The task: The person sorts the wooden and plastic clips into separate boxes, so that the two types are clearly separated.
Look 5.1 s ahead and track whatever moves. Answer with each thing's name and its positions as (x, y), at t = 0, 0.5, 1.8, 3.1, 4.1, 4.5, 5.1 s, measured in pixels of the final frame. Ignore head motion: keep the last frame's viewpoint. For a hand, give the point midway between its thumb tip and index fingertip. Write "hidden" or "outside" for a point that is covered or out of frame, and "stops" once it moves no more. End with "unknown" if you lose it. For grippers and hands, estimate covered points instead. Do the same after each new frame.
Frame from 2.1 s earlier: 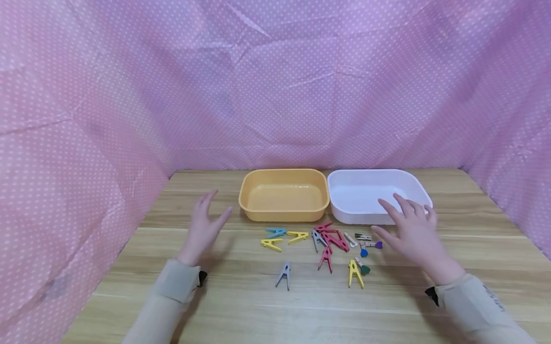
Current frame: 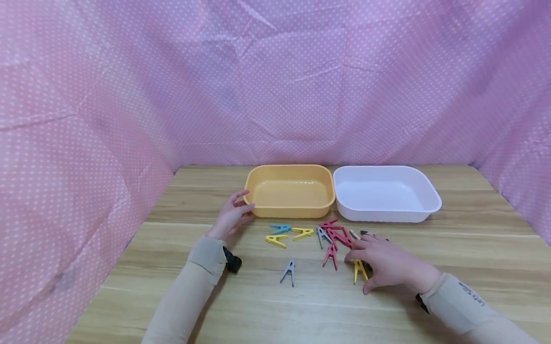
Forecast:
yellow plastic clothespin: (360, 269) (358, 269) (333, 232) (311, 190) (311, 195) (310, 203) (310, 203)
right hand: (354, 279) (352, 279) (325, 240) (307, 195) (306, 200) (306, 197) (310, 193)

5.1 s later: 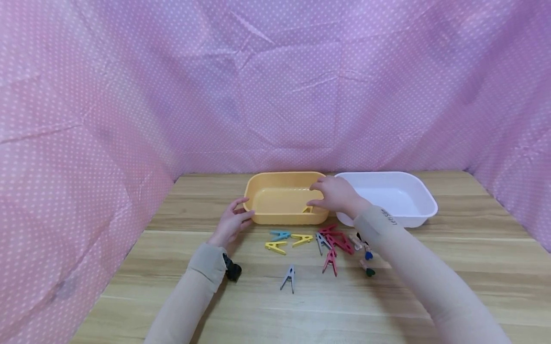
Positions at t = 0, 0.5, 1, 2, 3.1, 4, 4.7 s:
right hand: (308, 199) (311, 199) (309, 212) (316, 246) (325, 270) (328, 277) (327, 278)

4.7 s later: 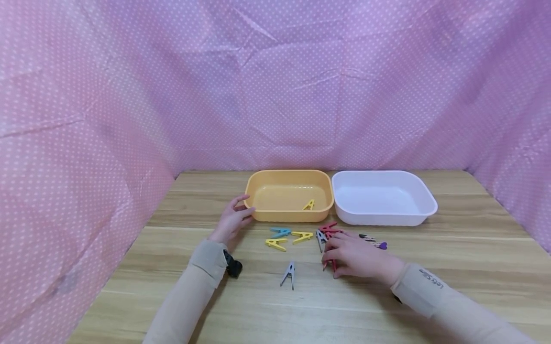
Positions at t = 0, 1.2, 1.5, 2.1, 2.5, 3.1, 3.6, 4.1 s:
red plastic clothespin: (331, 260) (331, 253) (333, 250) (330, 241) (328, 230) (325, 211) (314, 196) (302, 194)
right hand: (327, 275) (324, 263) (324, 259) (321, 246) (318, 233) (317, 213) (307, 200) (296, 196)

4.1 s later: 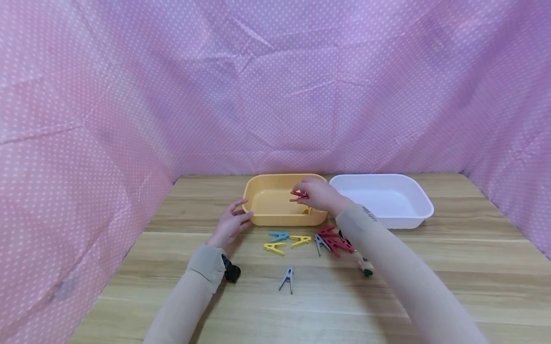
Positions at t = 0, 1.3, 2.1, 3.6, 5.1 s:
red plastic clothespin: (300, 197) (289, 211) stops
right hand: (293, 199) (287, 201) (292, 204) (319, 239) (347, 253)

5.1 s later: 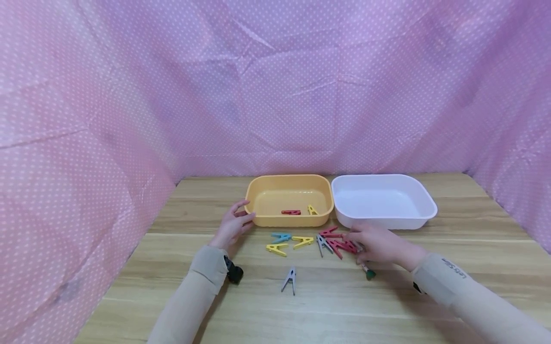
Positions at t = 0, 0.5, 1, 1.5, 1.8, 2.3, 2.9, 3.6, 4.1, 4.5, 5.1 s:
red plastic clothespin: (349, 246) (349, 246) (349, 246) (349, 246) (349, 246) (349, 245) (347, 238) (341, 234) (335, 230) (329, 226) (318, 215)
right hand: (350, 254) (349, 255) (348, 253) (348, 254) (347, 254) (347, 253) (347, 247) (339, 245) (332, 240) (326, 236) (319, 224)

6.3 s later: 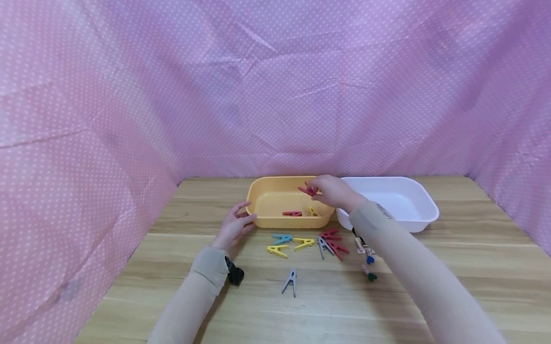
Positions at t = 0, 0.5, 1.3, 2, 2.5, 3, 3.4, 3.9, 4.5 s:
red plastic clothespin: (307, 190) (302, 193) (302, 208) stops
right hand: (308, 198) (302, 201) (301, 201) (308, 197) (314, 203) (331, 208) (337, 224) (337, 241) (334, 248)

